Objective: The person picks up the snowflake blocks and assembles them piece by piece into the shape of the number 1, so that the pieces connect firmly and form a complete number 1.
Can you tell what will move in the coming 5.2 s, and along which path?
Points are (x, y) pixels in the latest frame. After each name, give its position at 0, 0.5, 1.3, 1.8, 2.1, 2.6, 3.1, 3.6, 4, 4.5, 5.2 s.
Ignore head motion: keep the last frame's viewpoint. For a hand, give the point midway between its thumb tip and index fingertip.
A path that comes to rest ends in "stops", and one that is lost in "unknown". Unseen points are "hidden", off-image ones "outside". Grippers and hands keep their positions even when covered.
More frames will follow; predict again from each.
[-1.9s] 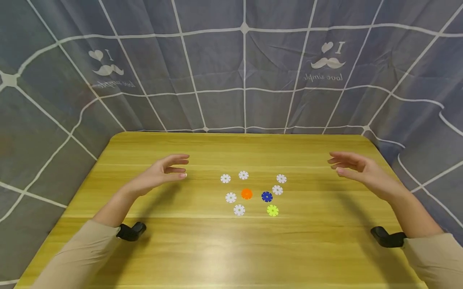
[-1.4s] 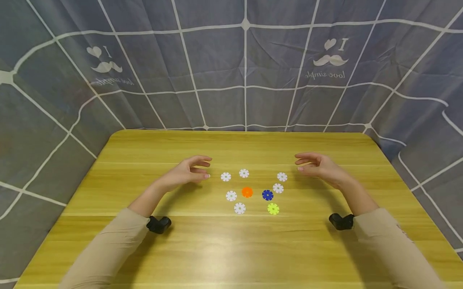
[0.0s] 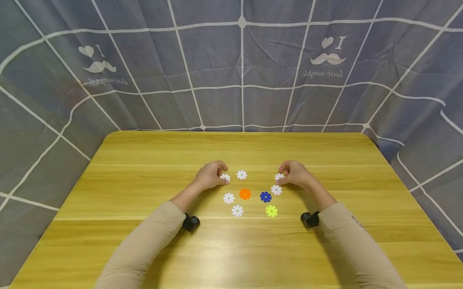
white snowflake block: (225, 177) (225, 178) (225, 176) (231, 181) (236, 184) (241, 186) (242, 186) stops
white snowflake block: (279, 177) (279, 176) (268, 171) (255, 175) (251, 176) (251, 180) (250, 180) (248, 178) (246, 179) stops
left hand: (226, 177) (226, 179) (225, 178) (231, 181) (236, 184) (241, 186) (240, 184) (240, 185) (240, 187) (240, 184) (243, 183)
right hand: (276, 179) (275, 178) (266, 172) (254, 174) (249, 175) (250, 179) (250, 179) (248, 179) (247, 180) (246, 177) (242, 177)

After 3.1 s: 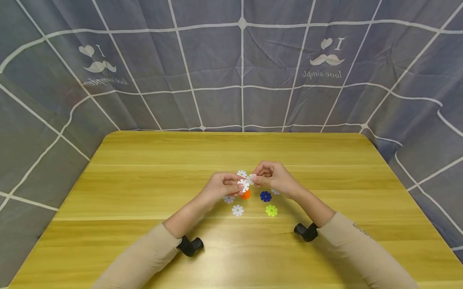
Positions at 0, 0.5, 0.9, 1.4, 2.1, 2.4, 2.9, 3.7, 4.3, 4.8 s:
white snowflake block: (243, 185) (243, 186) (243, 187) (244, 185) (245, 188) (247, 190) (248, 194) (246, 192) stops
right hand: (251, 178) (249, 178) (248, 180) (247, 177) (243, 176) (243, 176) (245, 180) (269, 181) (274, 190) (276, 188)

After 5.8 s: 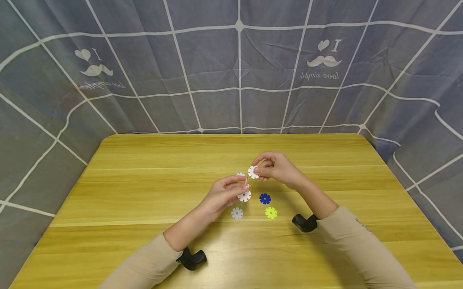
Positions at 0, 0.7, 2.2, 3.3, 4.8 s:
white snowflake block: (245, 195) (244, 198) (242, 192) (238, 197) (230, 195)
white snowflake block: (246, 184) (249, 188) (242, 183) (240, 187) (231, 185)
white snowflake block: (254, 172) (251, 178) (245, 173) (242, 178) (233, 177)
left hand: (245, 184) (246, 187) (241, 181) (241, 180) (232, 179)
right hand: (251, 169) (247, 175) (245, 171) (242, 176) (263, 197)

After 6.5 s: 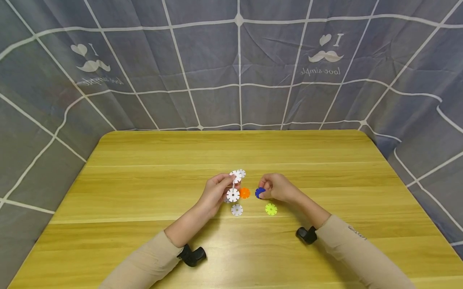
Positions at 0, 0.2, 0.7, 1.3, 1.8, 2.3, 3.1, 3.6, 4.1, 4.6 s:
white snowflake block: (233, 195) (233, 196) (236, 199) (239, 202) stops
white snowflake block: (234, 185) (234, 185) (238, 189) (241, 191) (242, 193) (239, 191) (240, 190) stops
white snowflake block: (236, 177) (236, 177) (241, 181) (245, 183) (246, 184) (242, 183) (244, 182) (246, 183) stops
blue snowflake block: (260, 193) (259, 191) (257, 178) (251, 172) (249, 174) (245, 172) (243, 174) (246, 175) stops
left hand: (233, 179) (234, 180) (238, 183) (242, 185) (243, 186) (240, 184) (240, 184) stops
right hand: (258, 194) (257, 190) (255, 176) (248, 169) (244, 171) (239, 172) (240, 170) (242, 171) stops

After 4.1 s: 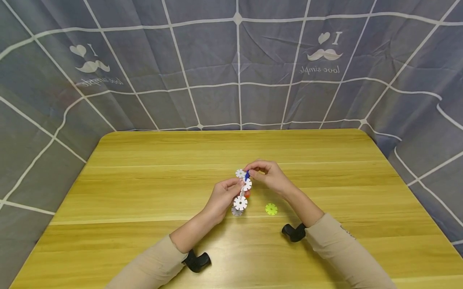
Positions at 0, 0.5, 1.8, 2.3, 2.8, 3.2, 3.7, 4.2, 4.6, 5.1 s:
white snowflake block: (247, 185) (246, 184) (243, 188) (237, 186) (241, 185) (245, 185) (244, 187) (245, 188) stops
yellow-green snowflake block: (271, 209) (271, 209) (271, 209) (271, 209) (270, 209) (271, 207) (266, 199) (257, 176) (254, 170) (251, 171)
left hand: (243, 182) (242, 180) (242, 178) (236, 175) (240, 175) (244, 175) (244, 176) (243, 177) (245, 178) (246, 180)
right hand: (244, 172) (244, 172) (245, 173) (264, 196) (269, 209) (269, 208) (264, 198) (255, 173) (253, 168) (250, 168)

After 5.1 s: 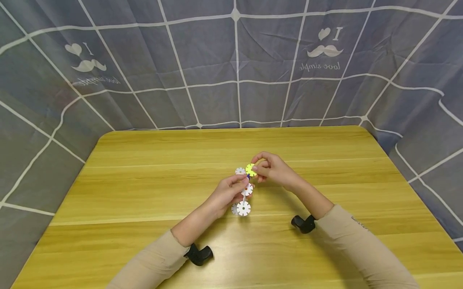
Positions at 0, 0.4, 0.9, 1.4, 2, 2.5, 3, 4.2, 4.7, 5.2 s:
white snowflake block: (243, 209) (239, 209) (237, 208) (237, 208) (243, 211) (241, 213) (239, 212) (220, 210) (216, 210) (214, 210)
white snowflake block: (245, 198) (242, 199) (241, 198) (240, 198) (244, 201) (242, 203) (239, 202) (220, 200) (216, 201) (214, 200)
white snowflake block: (247, 189) (247, 191) (246, 190) (244, 190) (245, 191) (243, 193) (240, 193) (220, 191) (216, 192) (214, 191)
blue snowflake block: (248, 178) (250, 181) (249, 178) (247, 178) (246, 182) (243, 184) (241, 183) (220, 182) (218, 182) (216, 182)
yellow-green snowflake block: (251, 170) (251, 172) (249, 172) (247, 171) (248, 173) (245, 175) (243, 174) (223, 174) (219, 174) (217, 174)
left hand: (247, 179) (248, 181) (247, 180) (244, 179) (243, 178) (243, 177) (241, 177) (219, 176) (216, 177) (214, 177)
right hand: (250, 166) (247, 169) (246, 169) (245, 168) (245, 171) (244, 174) (244, 173) (243, 183) (240, 191) (242, 194)

